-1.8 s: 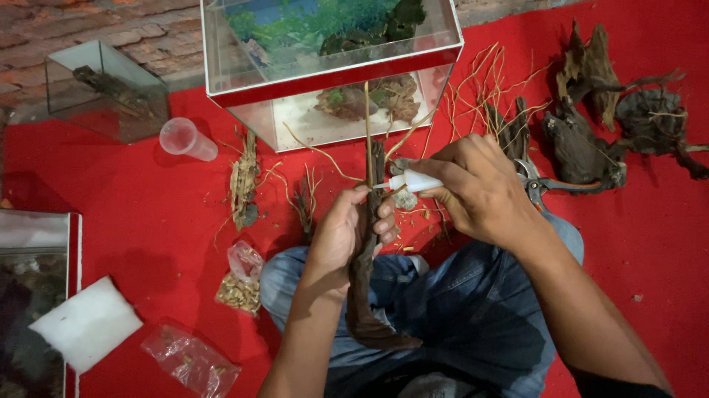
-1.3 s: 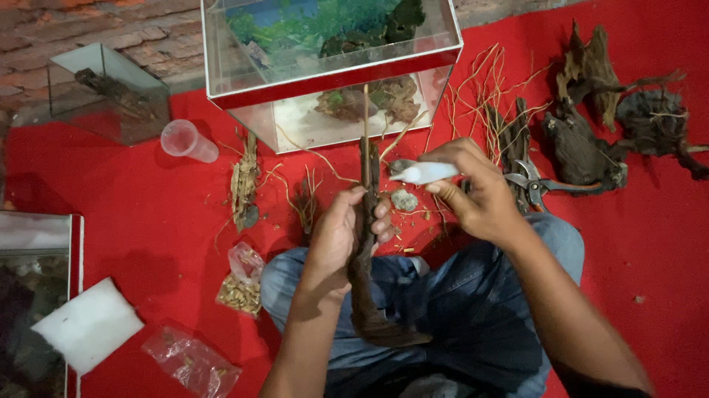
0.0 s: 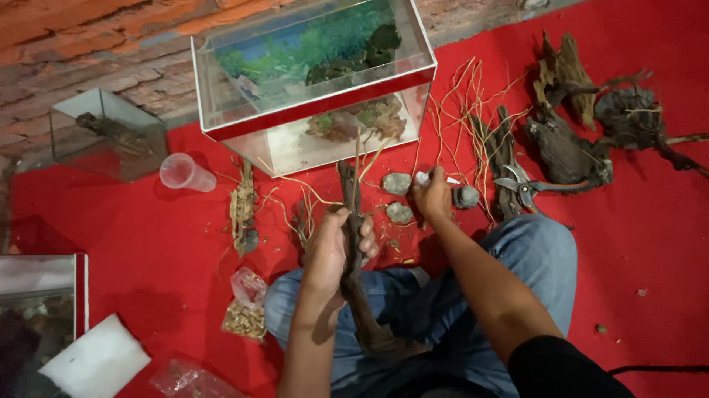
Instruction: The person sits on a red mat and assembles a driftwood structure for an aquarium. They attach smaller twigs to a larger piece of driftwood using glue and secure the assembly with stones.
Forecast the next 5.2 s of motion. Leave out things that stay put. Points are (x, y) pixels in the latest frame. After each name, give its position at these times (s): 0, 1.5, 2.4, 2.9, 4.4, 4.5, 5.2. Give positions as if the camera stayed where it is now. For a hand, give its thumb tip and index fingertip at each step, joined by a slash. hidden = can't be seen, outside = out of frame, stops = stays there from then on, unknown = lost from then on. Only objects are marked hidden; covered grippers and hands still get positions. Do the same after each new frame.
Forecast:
long curved dark driftwood with twigs: (352, 271) (365, 272) (363, 267) (363, 268) (362, 248) (363, 248) (351, 235)
left hand: (345, 201)/(366, 223) (362, 204)/(367, 212) (359, 225)/(362, 207) (367, 233)/(362, 206) (336, 226)/(319, 230) (332, 227)/(318, 232) (334, 213)/(286, 210)
right hand: (417, 187)/(429, 177) (382, 175)/(401, 156) (368, 182)/(372, 179) (368, 182)/(372, 179) (386, 251)/(375, 223) (385, 249)/(377, 227) (382, 245)/(381, 233)

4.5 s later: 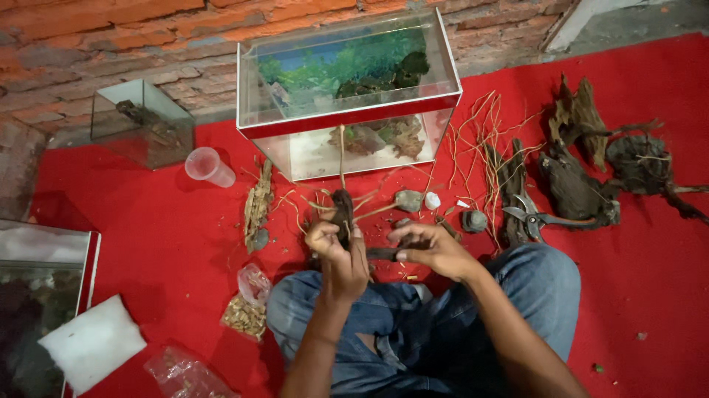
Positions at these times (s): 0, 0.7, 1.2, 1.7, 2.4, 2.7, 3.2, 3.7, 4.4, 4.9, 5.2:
long curved dark driftwood with twigs: (377, 253) (366, 240) (354, 244) (376, 233) (381, 216) (393, 206) (407, 215) (423, 205) (439, 181) (420, 183) (412, 185)
left hand: (351, 230)/(338, 232) (354, 217)/(309, 209) (344, 229)/(335, 208) (376, 223)/(378, 200) (391, 219)/(391, 231) (399, 219)/(391, 231) (368, 233)/(371, 216) (303, 288)/(298, 276) (264, 290)/(253, 292) unknown
right hand: (396, 258)/(390, 236) (393, 254)/(394, 242) (374, 272)/(356, 268) (348, 278)/(361, 267) (416, 232)/(405, 222) (390, 227)/(389, 211) (403, 194)/(404, 196) (429, 177)/(432, 185) (450, 169)/(448, 166) (435, 159)/(432, 162) (420, 148)/(433, 154)

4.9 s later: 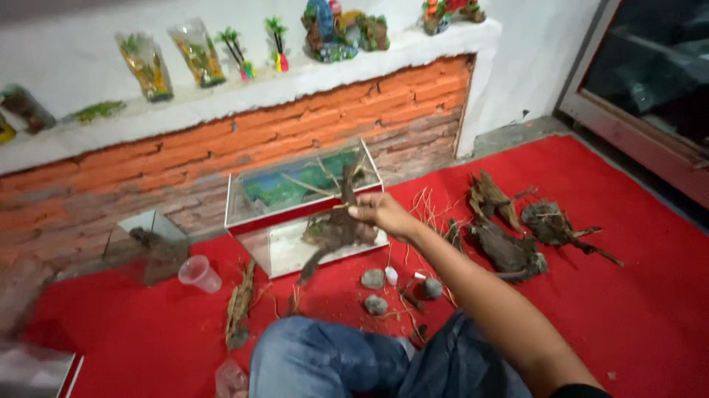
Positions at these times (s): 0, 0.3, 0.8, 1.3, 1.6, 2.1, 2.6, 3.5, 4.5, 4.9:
long curved dark driftwood with twigs: (345, 230) (342, 234) (329, 225) (359, 257) (368, 264) (365, 267) (348, 284) stops
small driftwood piece with twigs: (294, 303) (294, 303) (294, 303) (282, 295) (289, 304) (278, 298) (298, 279) (304, 274) (311, 282) (304, 279)
right hand: (349, 212)/(350, 216) (342, 209)/(351, 212) (329, 212)/(336, 209) (371, 248)/(373, 247) (381, 250)/(382, 248) (374, 254)/(375, 251) (356, 275)/(365, 278) (358, 271)/(360, 272) (353, 278)/(358, 278) (353, 276)/(359, 277)

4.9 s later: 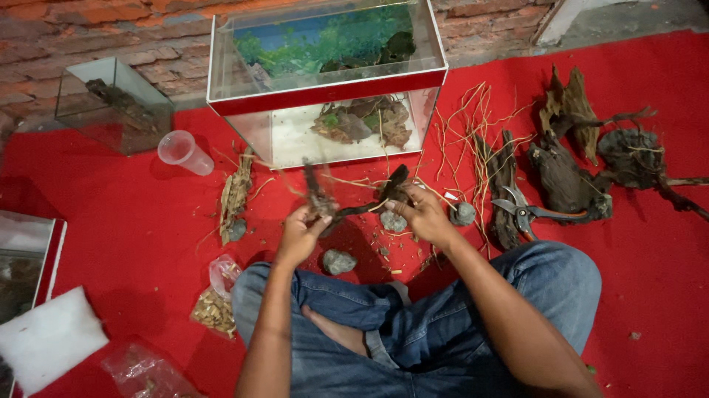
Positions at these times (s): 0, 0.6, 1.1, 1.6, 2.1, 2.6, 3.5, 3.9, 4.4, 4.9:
small driftwood piece with twigs: (318, 199) (306, 205) (317, 206) (322, 203) (324, 207) (321, 208) (310, 208) (323, 218) (325, 214) (305, 208)
left hand: (335, 216)/(334, 206) (319, 221)/(318, 210) (330, 221)/(332, 206) (334, 218)/(335, 211) (333, 222)/(327, 217) (331, 219)/(330, 215) (319, 218)/(314, 214) (318, 221)/(317, 208) (316, 210)/(318, 208) (307, 215)/(305, 211)
right hand: (382, 202)/(391, 205) (391, 193)/(402, 203) (382, 202)/(391, 205) (373, 208)/(379, 217) (379, 210)/(380, 211) (381, 212)/(382, 213) (380, 212)/(383, 217) (379, 210)/(382, 212) (380, 210)/(383, 212) (386, 204)/(388, 208)

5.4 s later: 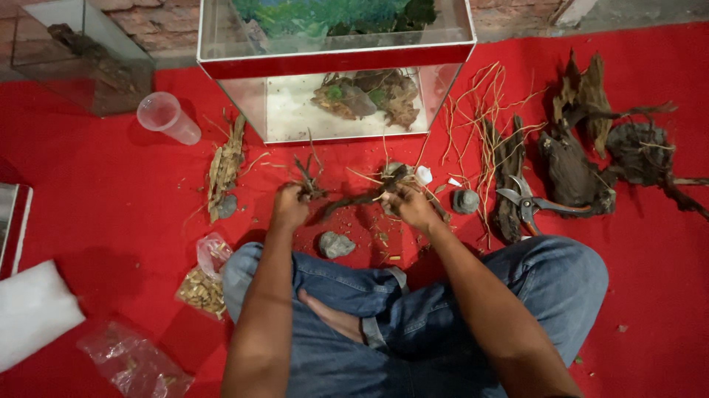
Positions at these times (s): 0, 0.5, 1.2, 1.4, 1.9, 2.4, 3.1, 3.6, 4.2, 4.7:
long curved dark driftwood with twigs: (369, 198) (367, 195) (365, 192) (364, 193) (364, 194) (365, 192) (381, 188) (387, 177) (374, 189) (367, 188)
small driftwood piece with twigs: (309, 185) (318, 194) (325, 192) (326, 192) (324, 194) (328, 195) (315, 181) (321, 189) (327, 179) (322, 180)
left hand: (305, 196)/(309, 196) (311, 200)/(317, 194) (320, 193)/(325, 192) (322, 203)/(327, 203) (325, 203)/(326, 200) (327, 202)/(325, 199) (317, 190)/(315, 183) (313, 195)/(317, 191) (322, 194)/(317, 191) (325, 196)/(324, 196)
right hand: (383, 194)/(387, 198) (378, 190)/(385, 196) (378, 192)/(379, 194) (378, 191)/(379, 192) (378, 192)/(381, 195) (377, 192)/(378, 195) (396, 182)/(396, 183) (410, 175)/(409, 175) (383, 186)/(386, 192) (378, 183)/(382, 189)

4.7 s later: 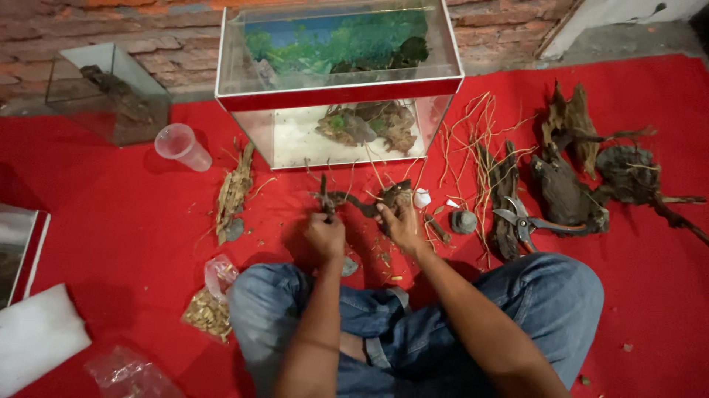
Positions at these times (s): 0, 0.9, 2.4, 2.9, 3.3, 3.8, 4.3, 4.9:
small driftwood piece with twigs: (327, 202) (326, 202) (325, 200) (324, 206) (318, 204) (315, 210) (310, 206) (309, 213)
left hand: (330, 218)/(328, 218) (336, 217)/(334, 217) (337, 214)/(320, 204) (334, 223)/(320, 210) (331, 221)/(319, 214) stops

